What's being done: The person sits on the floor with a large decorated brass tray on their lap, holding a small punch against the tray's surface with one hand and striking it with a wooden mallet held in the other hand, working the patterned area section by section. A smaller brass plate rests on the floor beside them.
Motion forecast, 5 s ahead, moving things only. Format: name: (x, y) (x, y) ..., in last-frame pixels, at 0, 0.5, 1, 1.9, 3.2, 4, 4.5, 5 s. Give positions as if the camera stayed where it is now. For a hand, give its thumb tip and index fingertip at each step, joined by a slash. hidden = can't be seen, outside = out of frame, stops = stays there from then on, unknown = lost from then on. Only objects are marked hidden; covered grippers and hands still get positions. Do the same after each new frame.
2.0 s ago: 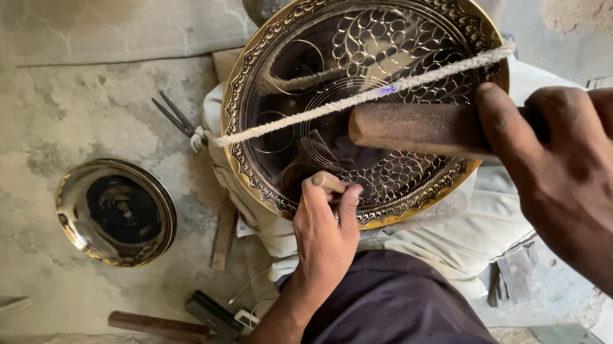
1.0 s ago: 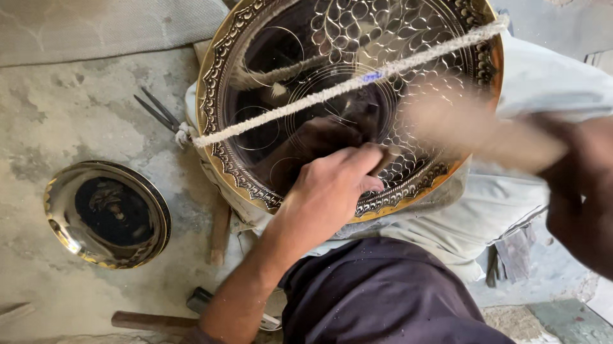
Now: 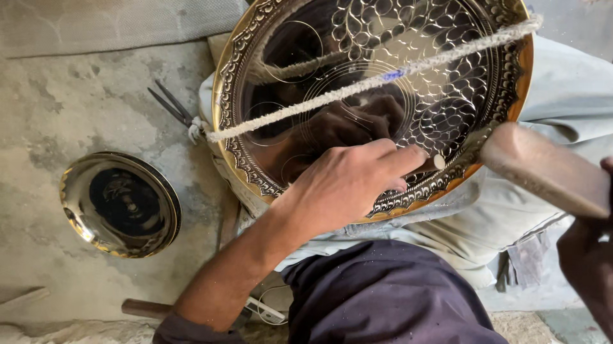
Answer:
wooden mallet: (565, 180) (525, 166) (460, 135) (424, 174) outside outside (572, 167) (443, 150)
small engraving punch: (423, 166) (412, 161) hidden hidden (437, 172) (451, 175) (423, 169) hidden
left hand: (407, 184)/(413, 161) (391, 179)/(404, 164) (378, 178)/(358, 178) (372, 189)/(345, 188) (415, 184)/(431, 165) (421, 184)/(440, 165) (400, 176)/(420, 158) (376, 187)/(361, 188)
right hand: (594, 213)/(600, 187) (575, 194)/(575, 142) (552, 152)/(507, 96) (495, 160)/(427, 91) outside outside (599, 187)/(585, 131) (561, 168)/(526, 98)

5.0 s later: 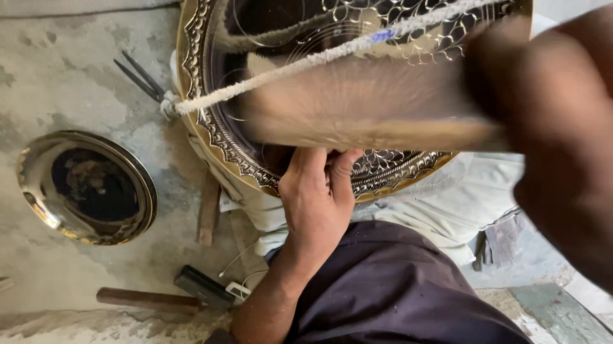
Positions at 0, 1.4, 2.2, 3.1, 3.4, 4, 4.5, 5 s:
wooden mallet: (412, 105) (489, 67) (551, 80) (567, 122) (567, 117) (365, 133) (390, 94) (295, 155)
small engraving punch: hidden (352, 132) (387, 128) (413, 132) (403, 125) (349, 145) (306, 160) hidden
left hand: (353, 148)/(339, 150) (375, 143)/(353, 142) (389, 151)/(380, 125) (375, 133)/(415, 116) (372, 133)/(399, 119) (331, 155)/(333, 150) (334, 157)/(315, 157) (335, 159)/(329, 146)
right hand: (513, 118)/(484, 51) (592, 109)/(524, 36) (581, 146)/(554, 91) (568, 184)/(561, 142) (557, 156)/(547, 111) (485, 127)/(435, 63) (455, 80)/(415, 16) (410, 118)/(356, 39)

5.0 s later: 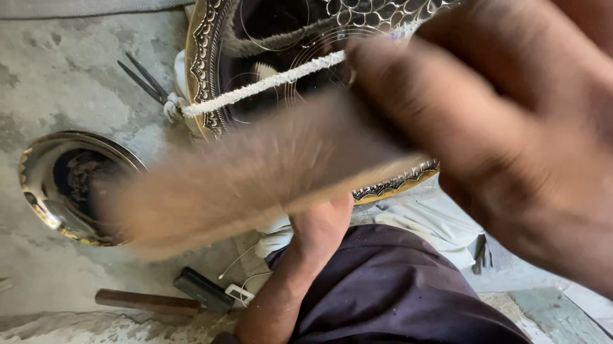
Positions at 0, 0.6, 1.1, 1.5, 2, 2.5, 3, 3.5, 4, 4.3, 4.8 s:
wooden mallet: (311, 161) (422, 98) (493, 102) (505, 94) (376, 132) (330, 144) (374, 120) (430, 119) (608, 126) (586, 173) (595, 131)
small engraving punch: hidden hidden hidden (326, 142) hidden hidden hidden hidden (328, 124) (316, 141) (335, 154)
left hand: (342, 162)/(337, 150) (365, 146)/(347, 133) (378, 142)/(359, 125) (354, 138)/(334, 130) (333, 164)/(324, 160) (340, 168)/(337, 150) (349, 157)/(341, 165) (347, 162)/(343, 157) (368, 184)/(338, 145) (318, 156)/(310, 148) (359, 160)/(339, 150)
right hand: (419, 126)/(371, 55) (527, 104)/(474, 35) (601, 122)/(551, 59) (563, 125)/(550, 60) (437, 139)/(405, 60) (421, 130)/(390, 68) (447, 108)/(423, 57) (499, 114)/(481, 36) (551, 137)/(584, 98) (534, 192)/(570, 165) (528, 156)/(565, 119)

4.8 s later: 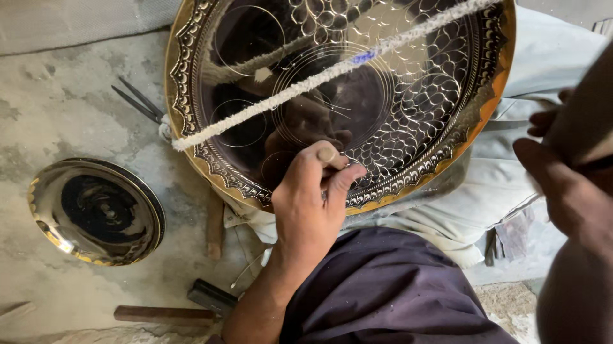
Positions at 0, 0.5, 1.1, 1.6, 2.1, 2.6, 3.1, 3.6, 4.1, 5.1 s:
large engraved brass tray: (339, 84) (339, 84) (339, 84) (339, 84) (355, 105) (386, 116) (363, 133) (331, 121) (352, 120) (414, 119)
wooden mallet: (586, 115) (467, 120) (532, 207) (549, 192) (447, 253) stops
small engraving punch: (332, 159) (372, 168) (422, 180) (284, 176) (170, 179) (140, 160) outside outside outside (301, 211)
white rope with blue mark: (337, 70) (337, 70) (337, 70) (337, 70) (318, 77) (329, 54) (335, 68) stops
left hand: (356, 163)/(336, 154) (371, 164)/(361, 150) (391, 173)/(413, 166) (316, 185)/(296, 169) (202, 174)/(165, 160) (173, 157)/(145, 147) (56, 102)/(22, 87) outside outside (340, 222)/(311, 197)
right hand: (524, 143)/(558, 102) (541, 137)/(503, 73) (487, 215)/(515, 198) (512, 199)/(520, 198) (485, 162)/(477, 141) (536, 62)/(539, 43) (505, 101)/(518, 76) (471, 97)/(456, 105) (473, 100)/(453, 125) (468, 196)/(468, 164)

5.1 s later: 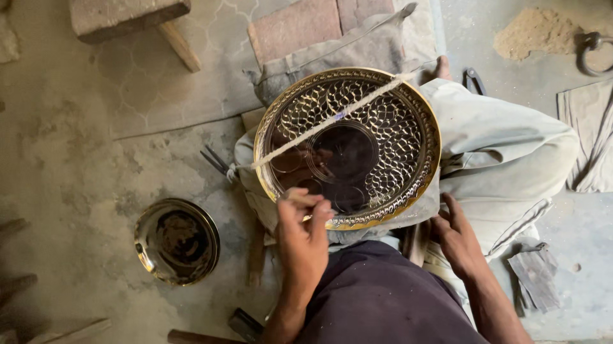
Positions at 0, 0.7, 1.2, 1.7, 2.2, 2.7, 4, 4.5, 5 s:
wooden mallet: (418, 241) (500, 224) (544, 203) (428, 131) (464, 159) (477, 241) (477, 259) (460, 258) (485, 234)
small engraving punch: (303, 201) (258, 235) (337, 193) (347, 193) (372, 186) (398, 208) (395, 214) (392, 214) (227, 190)
left hand: (324, 207)/(309, 194) (265, 232)/(262, 229) (354, 196)/(340, 190) (363, 196)/(350, 195) (381, 198)/(375, 182) (386, 220)/(394, 205) (376, 221)/(395, 208) (373, 222)/(388, 210) (250, 187)/(235, 178)
right hand: (436, 213)/(439, 192) (523, 258)/(527, 213) (509, 245)/(539, 230) (463, 170)/(465, 125) (498, 200)/(486, 161) (485, 270)/(498, 239) (473, 276)/(490, 265) (452, 276)/(469, 246) (460, 254)/(496, 243)

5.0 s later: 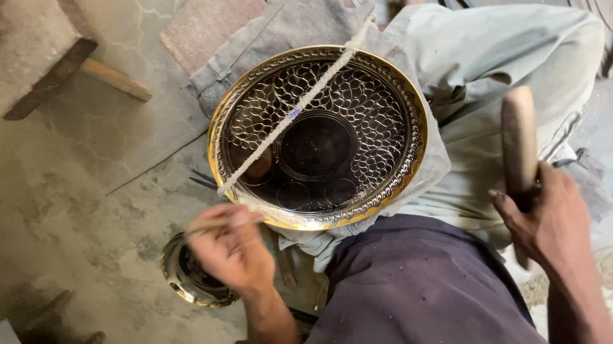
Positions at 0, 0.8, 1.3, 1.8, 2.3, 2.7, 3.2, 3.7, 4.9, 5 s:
large engraved brass tray: (317, 138) (377, 187) (388, 153) (350, 123) (341, 119) (331, 126) (335, 127) (328, 130) (334, 128) (334, 128)
wooden mallet: (520, 167) (461, 207) (461, 207) (461, 207) (461, 207) (461, 207) (461, 207) (461, 207) (461, 207) (445, 201)
small engraving punch: (216, 223) (277, 264) (287, 250) (203, 88) (208, 92) (207, 77) (174, 144) (191, 209) (311, 201) (338, 180)
white rope with blue mark: (293, 114) (462, 84) (403, 171) (375, 131) (371, 131) (361, 134) (364, 128) (272, 94) (283, 97) (283, 97)
left hand: (239, 211)/(221, 206) (276, 231)/(277, 229) (299, 232)/(297, 229) (212, 67)/(206, 55) (216, 77)/(212, 61) (215, 65)/(215, 48) (180, 124)/(170, 112) (205, 192)/(203, 191) (331, 201)/(313, 193) (358, 182)/(340, 177)
right hand: (496, 197)/(536, 172) (445, 102)/(440, 94) (494, 105)/(494, 84) (445, 62)/(442, 62) (437, 61)/(434, 61) (422, 68)/(425, 70) (427, 62)/(427, 42) (421, 24)/outside (465, 181)/(462, 151) (453, 182)/(444, 164)

